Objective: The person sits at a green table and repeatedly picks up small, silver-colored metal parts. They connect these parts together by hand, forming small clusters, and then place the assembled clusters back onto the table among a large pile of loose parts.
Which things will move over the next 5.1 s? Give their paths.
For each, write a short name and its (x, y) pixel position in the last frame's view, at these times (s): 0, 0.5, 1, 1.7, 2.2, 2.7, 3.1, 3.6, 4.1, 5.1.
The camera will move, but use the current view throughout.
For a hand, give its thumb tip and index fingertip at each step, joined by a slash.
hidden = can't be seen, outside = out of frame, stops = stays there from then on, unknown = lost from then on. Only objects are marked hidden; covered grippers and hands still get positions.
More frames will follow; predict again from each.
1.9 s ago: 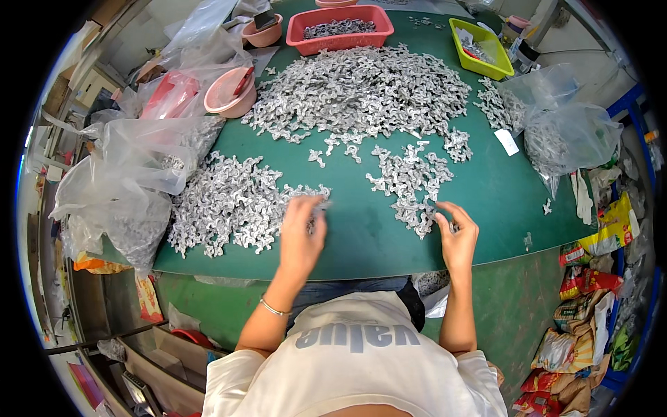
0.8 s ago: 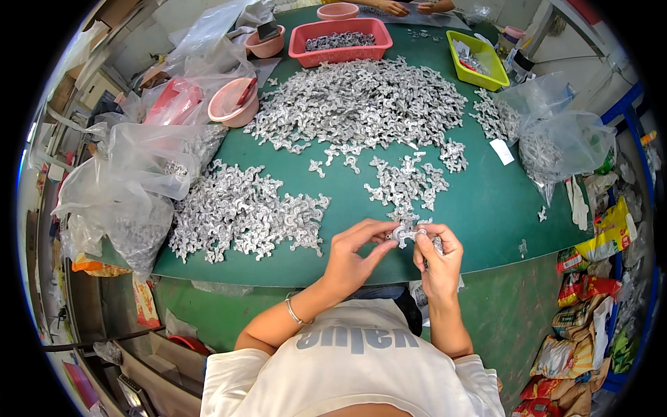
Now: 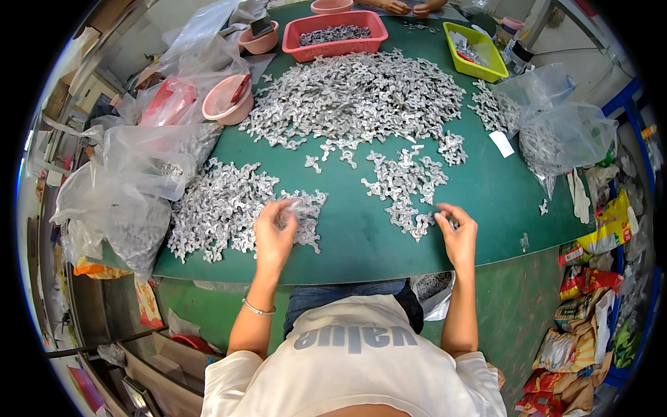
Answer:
silver metal cross pendant: hidden hidden (429, 195) (409, 223) (416, 236) (420, 253) (421, 256) (426, 261) (433, 267) (436, 270)
bunch of silver metal crosses: hidden hidden hidden (437, 237) (451, 244) (458, 271) (458, 276) (461, 283) (461, 293) (458, 301)
left hand: (291, 217)/(292, 204) (284, 214)/(283, 199) (290, 212)/(286, 197) (406, 240)/(407, 210) (405, 250)/(415, 226) (404, 261)/(418, 237) (404, 262)/(418, 238) (407, 266)/(424, 243) (416, 270)/(431, 250) (420, 262)/(439, 249)
right hand: (437, 217)/(441, 206) (428, 206)/(426, 201) (440, 199)/(439, 194) (418, 225)/(415, 221) (437, 231)/(439, 212) (433, 266)/(445, 256) (430, 273)/(446, 262) (431, 280)/(450, 269) (426, 294)/(452, 281) (421, 299)/(453, 289)

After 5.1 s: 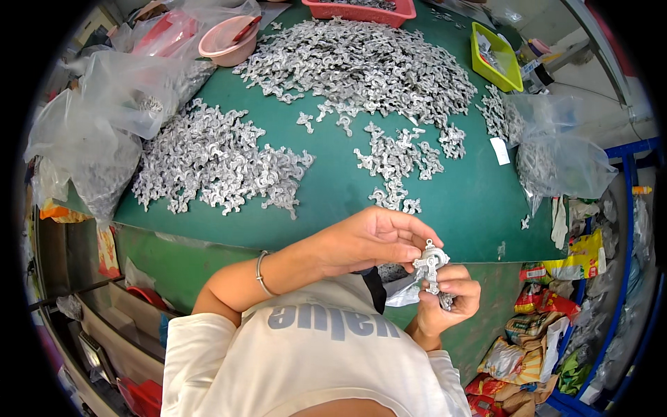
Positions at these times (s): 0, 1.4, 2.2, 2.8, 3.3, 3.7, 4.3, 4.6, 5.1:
silver metal cross pendant: (430, 264) (425, 243) (425, 247) (419, 254) (417, 259) (414, 260) (381, 226) (376, 217) (395, 225)
silver metal cross pendant: hidden hidden hidden hidden hidden hidden hidden (409, 208) (439, 225)
bunch of silver metal crosses: (445, 300) (431, 277) (431, 277) (420, 293) (411, 296) (407, 298) (414, 250) (430, 248) (457, 246)
left hand: (418, 252)/(437, 243) (413, 226)/(418, 235) (418, 221)/(414, 242) (422, 222)/(421, 244) (427, 225)/(418, 252) (424, 225)/(413, 253) (381, 209)/(391, 216) (371, 201)/(383, 202) (391, 222)/(403, 212)
right hand: (407, 291)/(443, 286) (456, 246)/(441, 257) (452, 249)/(438, 257) (438, 275)/(427, 275) (427, 282)/(413, 276) (415, 286)/(407, 278) (397, 246)/(399, 236) (418, 215)/(424, 203) (441, 227)/(445, 216)

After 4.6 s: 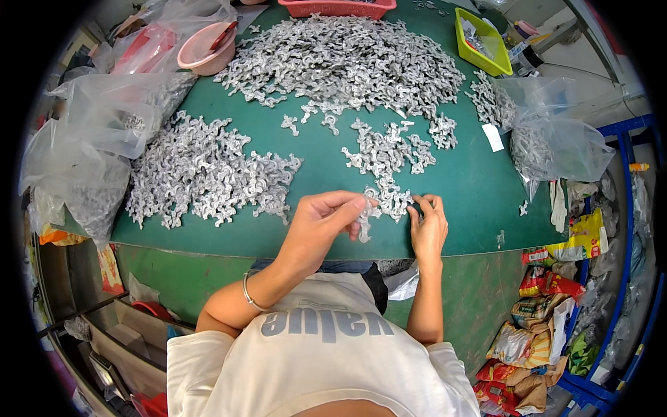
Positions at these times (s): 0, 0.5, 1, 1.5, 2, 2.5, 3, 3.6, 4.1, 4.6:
silver metal cross pendant: (366, 219) (386, 226) (396, 243) (404, 256) (411, 263) (413, 266) (407, 270) (405, 271) (407, 272) (414, 273)
silver metal cross pendant: (402, 203) (433, 220) (423, 248) (433, 254) (438, 257) (439, 263) (436, 269) (435, 271) (438, 273) (441, 269)
bunch of silver metal crosses: (425, 245) (453, 240) (445, 262) (450, 265) (453, 268) (453, 274) (455, 280) stops
left hand: (360, 203)/(372, 203) (381, 223)/(393, 212) (391, 247)/(403, 226) (394, 274)/(411, 237) (399, 283)/(418, 243) (404, 283)/(419, 252) (397, 287)/(417, 260) (393, 288)/(414, 259) (393, 286)/(415, 260) (403, 287)/(420, 257)
right hand: (412, 209)/(418, 197) (435, 222)/(439, 210) (425, 250)/(427, 235) (430, 256)/(434, 241) (439, 260)/(443, 244) (441, 262)/(439, 249) (436, 274)/(438, 255) (434, 275)/(439, 257) (437, 274)/(444, 257) (441, 274)/(445, 255)

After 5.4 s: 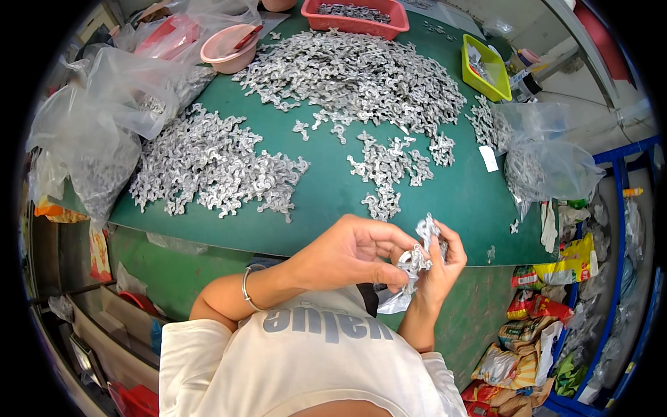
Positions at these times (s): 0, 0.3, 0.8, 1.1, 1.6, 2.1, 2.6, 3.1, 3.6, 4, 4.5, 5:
silver metal cross pendant: (427, 230) (402, 205) hidden hidden hidden hidden hidden hidden hidden hidden hidden hidden
bunch of silver metal crosses: (443, 249) (436, 259) (423, 277) (414, 290) (440, 282) (443, 290) (442, 292) (441, 293) (440, 294) (440, 292) (438, 287) (420, 281)
left hand: (404, 281)/(421, 252) (401, 284)/(421, 254) (398, 282)/(420, 255) (397, 282)/(419, 256) (394, 270)/(417, 232) (397, 269)/(421, 234) (397, 268)/(424, 235) (398, 267)/(423, 235) (401, 268)/(424, 236) (401, 269)/(424, 236) (398, 268)/(420, 235) (398, 255)/(392, 251)
right hand: (429, 235)/(433, 221) (409, 209)/(412, 200) (417, 228)/(407, 225) (430, 276)/(397, 273) (418, 276)/(421, 274) (414, 286)/(426, 281) (412, 291)/(425, 284) (410, 293)/(424, 285) (412, 295)/(424, 286) (417, 293)/(425, 285) (421, 284)/(422, 279) (441, 254)/(418, 271)

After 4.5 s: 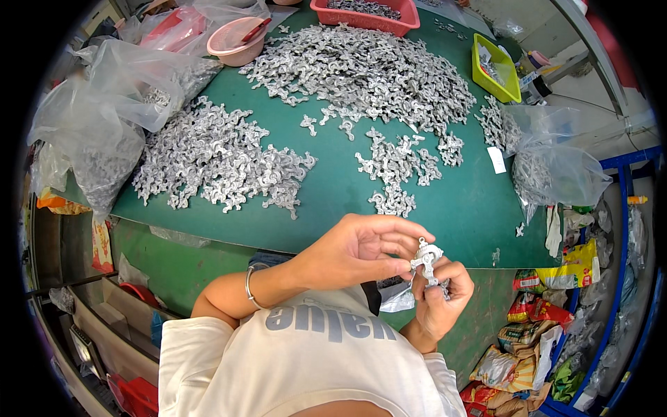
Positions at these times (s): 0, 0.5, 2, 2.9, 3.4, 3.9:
silver metal cross pendant: (426, 261) (420, 258) (423, 242) hidden hidden hidden
silver metal cross pendant: hidden hidden hidden (417, 224) (424, 243) (431, 261)
bunch of silver metal crosses: (444, 290) (426, 283) (414, 254) (437, 250) (442, 260) (449, 270)
left hand: (406, 271)/(429, 237) (405, 257)/(400, 252) (393, 188)/(396, 175) (394, 210)/(403, 213) (398, 239)/(406, 235) (403, 279)/(410, 260)
right hand: (428, 287)/(429, 282) (449, 257)/(425, 273) (437, 220)/(429, 220) (432, 233)/(431, 222) (443, 244)/(438, 238) (454, 255)/(445, 249)

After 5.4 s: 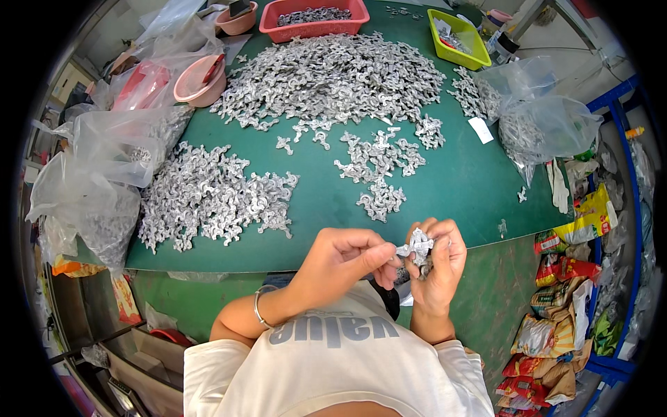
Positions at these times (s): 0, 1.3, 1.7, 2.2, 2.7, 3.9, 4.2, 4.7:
silver metal cross pendant: hidden (386, 198) (403, 243) (404, 246) (400, 238) hidden hidden hidden
silver metal cross pendant: hidden hidden hidden hidden hidden (386, 214) (392, 237) (398, 234)
bunch of silver metal crosses: (425, 267) (421, 223) (437, 246) (434, 252) (423, 250) (416, 232) (419, 236) (423, 244)
left hand: (389, 250)/(395, 263) (370, 205)/(369, 197) (380, 247)/(385, 233) (377, 242)/(383, 251) (372, 235)/(379, 243) (383, 234)/(383, 204) (379, 244)/(392, 218) (371, 240)/(381, 230)
right hand: (444, 235)/(428, 236) (411, 213)/(411, 194) (418, 243)/(417, 228) (422, 246)/(419, 240) (422, 234)/(417, 227) (394, 226)/(401, 211) (403, 228)/(397, 216) (413, 228)/(406, 229)

